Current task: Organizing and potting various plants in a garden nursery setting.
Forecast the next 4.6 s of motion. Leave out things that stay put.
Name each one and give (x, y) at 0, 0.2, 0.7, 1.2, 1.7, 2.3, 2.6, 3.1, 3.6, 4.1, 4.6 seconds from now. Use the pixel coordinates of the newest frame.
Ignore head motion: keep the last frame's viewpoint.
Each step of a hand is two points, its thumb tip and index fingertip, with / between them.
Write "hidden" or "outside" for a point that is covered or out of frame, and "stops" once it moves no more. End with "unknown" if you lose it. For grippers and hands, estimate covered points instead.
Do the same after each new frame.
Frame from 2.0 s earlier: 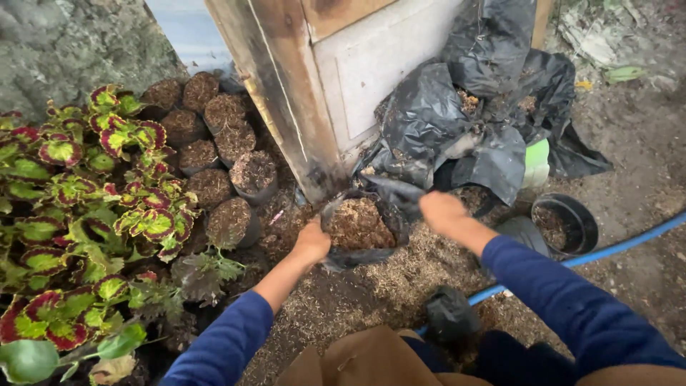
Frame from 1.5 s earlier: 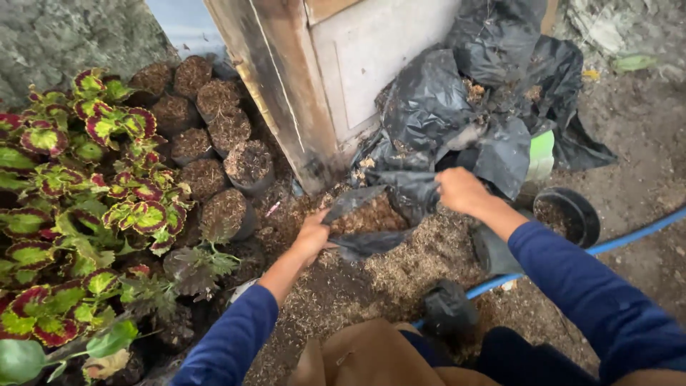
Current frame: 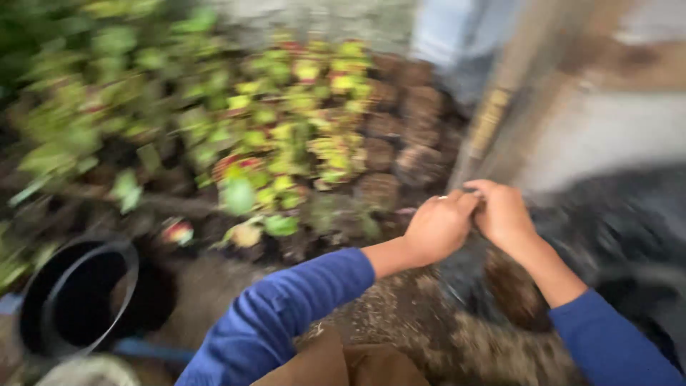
black plastic pot: (86, 300) (86, 300) (86, 300) (86, 300) (53, 273) (61, 256) (68, 262) (102, 321) outside outside (72, 385)
cream plastic pot: (91, 375) (91, 375) (91, 375) (91, 375) (91, 375) (91, 375) outside outside outside outside outside
left hand: (463, 218)/(472, 204) (366, 179)/(366, 168) (168, 283)/(159, 267) (114, 324)/(99, 312) (101, 335)/(107, 329) outside outside outside outside outside outside
right hand: (478, 205)/(470, 187) (372, 155)/(370, 141) (193, 237)/(175, 205) (183, 270)/(161, 245) (102, 250)/(124, 215) (121, 267)/(117, 261) (128, 262)/(130, 260) (150, 283)/(155, 283) (137, 358)/(137, 358) (152, 339)/(150, 341) (125, 316)/(125, 317)

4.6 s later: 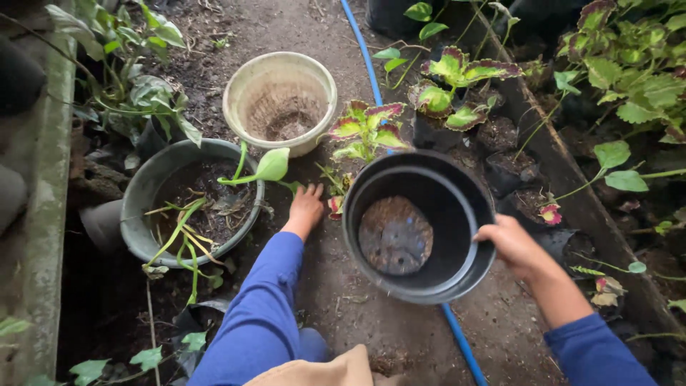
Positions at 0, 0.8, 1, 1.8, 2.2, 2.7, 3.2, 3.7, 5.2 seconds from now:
black plastic pot: (418, 227) (476, 187) (428, 224) (344, 226) stops
bushy red-edged coleus cutting: (336, 193) (355, 196) (395, 142) (652, 222) outside outside outside outside outside
left hand: (318, 207)/(317, 203) (337, 207)/(342, 198) (353, 166)/(376, 157) (557, 219)/(577, 208) (665, 263)/(654, 248) outside (679, 265)/(685, 269) (654, 251)/(640, 260) (682, 294)/outside
right hand: (477, 237)/(469, 232) (527, 218)/(521, 218) (484, 235)/(481, 235) (552, 265)/(530, 253) (628, 316)/(610, 307) (637, 329)/(618, 322) (623, 338)/(602, 327) (628, 333)/(608, 321) (672, 350)/(670, 342)

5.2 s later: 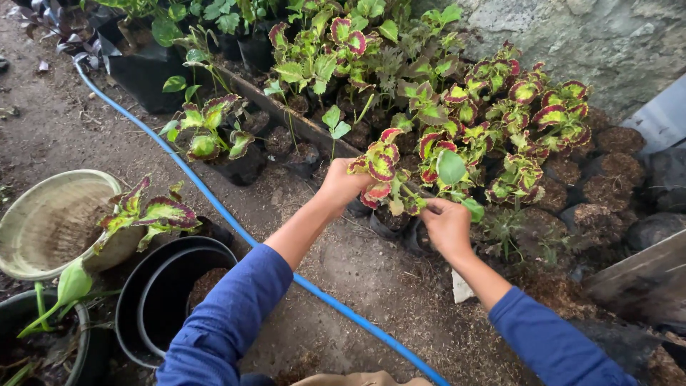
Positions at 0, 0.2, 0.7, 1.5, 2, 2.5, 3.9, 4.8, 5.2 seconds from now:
bushy red-edged coleus cutting: (386, 172) (386, 174) (433, 155) (504, 79) (408, 164) (210, 243) (595, 151) (576, 232) (581, 244)
plucked yellowish coleus leaf: (374, 195) (374, 196) (353, 218) (349, 211) (332, 204) hidden hidden hidden hidden
left hand: (379, 177)/(384, 170) (379, 177)/(385, 172) (361, 204)/(362, 205) (352, 191)/(339, 200) (327, 188)/(322, 202) (184, 270)/(182, 287) (589, 191)/(588, 189) (557, 239)/(561, 235) (563, 248)/(568, 245)
right hand: (420, 208)/(418, 204) (414, 209)/(414, 204) (430, 198)/(422, 201) (469, 150)/(456, 148) (408, 216)/(400, 213) (245, 285)/(252, 285) (602, 236)/(595, 231) (560, 266)/(572, 233) (566, 264)/(576, 238)

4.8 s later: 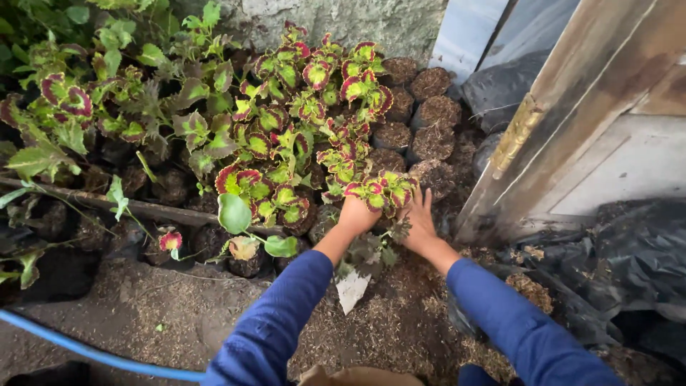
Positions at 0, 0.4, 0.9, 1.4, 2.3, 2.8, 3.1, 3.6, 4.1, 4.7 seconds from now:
bushy red-edged coleus cutting: (384, 193) (396, 200) (393, 204) (390, 204) (387, 170) stops
left hand: (379, 203)/(381, 196) (390, 206)/(393, 201) (387, 216)/(386, 205) (391, 222)/(387, 209) (357, 219)/(351, 216) (155, 202)/(144, 203) (15, 242)/(6, 238) outside outside outside
right hand: (395, 224)/(392, 189) (393, 224)/(389, 196) (390, 228)/(388, 194) (390, 223)/(393, 189) (395, 199)/(398, 184) (206, 203)/(195, 168) (87, 255)/(82, 240) (90, 336)/(96, 328) outside/(10, 381) (23, 383)/(15, 379)

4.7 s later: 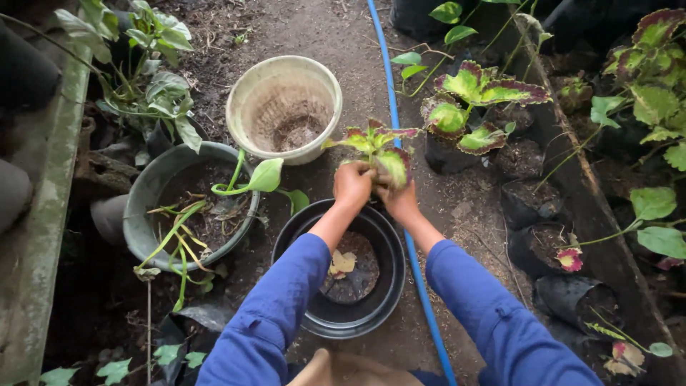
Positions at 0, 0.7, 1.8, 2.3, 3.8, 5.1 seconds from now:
large-leaved purple-edged coleus cutting: (375, 148) (379, 138) outside outside outside outside
left hand: (372, 171)/(369, 165) (374, 170)/(372, 171) (674, 266)/(665, 254) outside outside outside
right hand: (375, 187)/(375, 177) (372, 187)/(373, 179) (678, 280)/outside outside outside outside

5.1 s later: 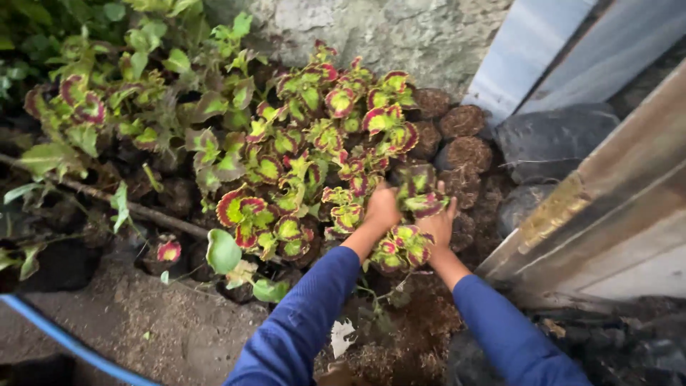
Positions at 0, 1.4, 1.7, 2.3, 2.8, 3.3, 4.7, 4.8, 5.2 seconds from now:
large-leaved purple-edged coleus cutting: (420, 193) (408, 190) (393, 193) hidden hidden hidden (347, 188) stops
left hand: (395, 209)/(397, 192) (394, 206)/(384, 189) (383, 208)/(375, 207) (255, 158)/(259, 152) (177, 143)/(181, 137) (144, 150)/(144, 144) (204, 155)/(203, 150) (208, 158)/(208, 150) (209, 158)/(207, 151)
right hand: (409, 215)/(413, 189) (403, 211)/(408, 186) (402, 212)/(404, 200) (304, 161)/(314, 157) (231, 159)/(233, 150) (253, 129)/(255, 117) (247, 157)/(245, 148) (238, 155)/(239, 152) (240, 151)/(241, 150)

